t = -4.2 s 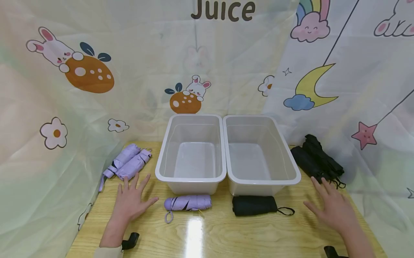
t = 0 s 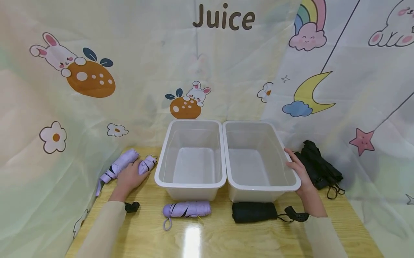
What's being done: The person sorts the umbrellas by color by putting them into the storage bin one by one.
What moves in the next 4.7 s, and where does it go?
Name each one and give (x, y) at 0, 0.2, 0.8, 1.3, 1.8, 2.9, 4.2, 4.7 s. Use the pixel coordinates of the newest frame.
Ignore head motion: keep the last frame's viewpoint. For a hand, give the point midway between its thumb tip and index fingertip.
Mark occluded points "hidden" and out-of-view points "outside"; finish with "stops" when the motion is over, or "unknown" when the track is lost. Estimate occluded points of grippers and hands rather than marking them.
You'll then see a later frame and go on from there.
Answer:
purple folded umbrella: (143, 168) (142, 166) (142, 138) (177, 124) (197, 132) (203, 147) (199, 153) (199, 153)
left hand: (145, 167) (144, 163) (149, 138) (184, 125) (203, 135) (206, 151) (163, 123) (129, 149)

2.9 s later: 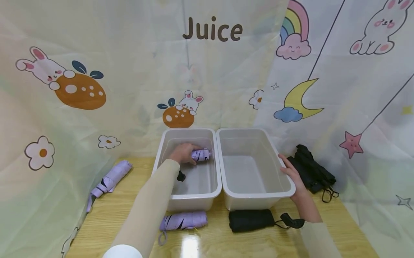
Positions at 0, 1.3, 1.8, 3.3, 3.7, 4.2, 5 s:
purple folded umbrella: (197, 155) (195, 163) stops
purple folded umbrella: (113, 177) hidden (115, 177) (142, 149) (167, 145) (189, 153) (197, 161)
left hand: (200, 159) (155, 132) (121, 160) (151, 148) (178, 145) (198, 153) (204, 164)

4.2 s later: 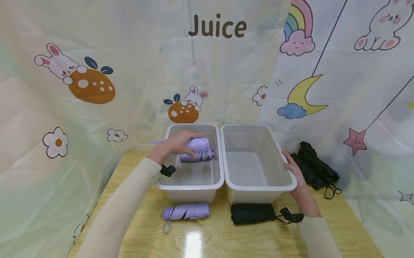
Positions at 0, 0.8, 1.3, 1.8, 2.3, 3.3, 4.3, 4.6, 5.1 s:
purple folded umbrella: (193, 146) (201, 155) (202, 158) (200, 162) (197, 164) stops
purple folded umbrella with yellow tag: (186, 212) (186, 212) (186, 212) (186, 212) (186, 212) (186, 212) (189, 212) (190, 214) (193, 219)
left hand: (202, 147) (208, 158) (209, 160) (207, 164) (207, 155) (185, 181) (194, 216) (198, 219) (205, 218)

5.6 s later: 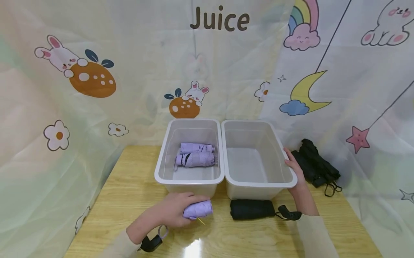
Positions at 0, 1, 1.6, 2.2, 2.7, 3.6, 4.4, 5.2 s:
purple folded umbrella with yellow tag: (190, 211) (196, 145) (199, 138) (200, 144) (200, 146) (198, 148) stops
left hand: (203, 211) (208, 146) (209, 139) (209, 146) (209, 147) (206, 143) (186, 120) (165, 138)

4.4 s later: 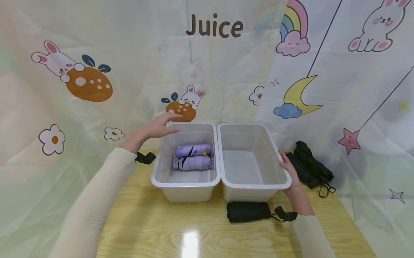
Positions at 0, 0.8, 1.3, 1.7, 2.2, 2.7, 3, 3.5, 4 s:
black folded umbrella: (303, 171) (303, 171) (303, 171) (303, 171) (303, 171) (303, 171) (296, 164) stops
left hand: (182, 123) (161, 141) (164, 146) stops
right hand: (282, 155) (282, 157) (282, 156) (283, 156) (287, 155) (298, 160) (296, 163) stops

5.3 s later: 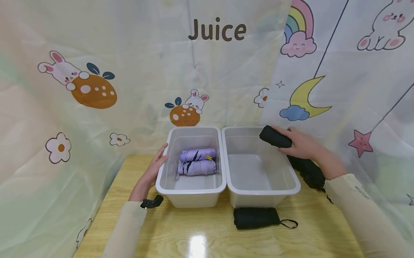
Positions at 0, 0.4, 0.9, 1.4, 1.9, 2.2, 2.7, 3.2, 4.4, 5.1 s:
black folded umbrella: (281, 140) (259, 140) (246, 148) (244, 150) (242, 152) (242, 154) (243, 158) stops
right hand: (277, 139) (255, 141) (241, 149) (239, 151) (238, 152) (239, 156) (239, 156) (254, 133) (306, 156) (307, 167)

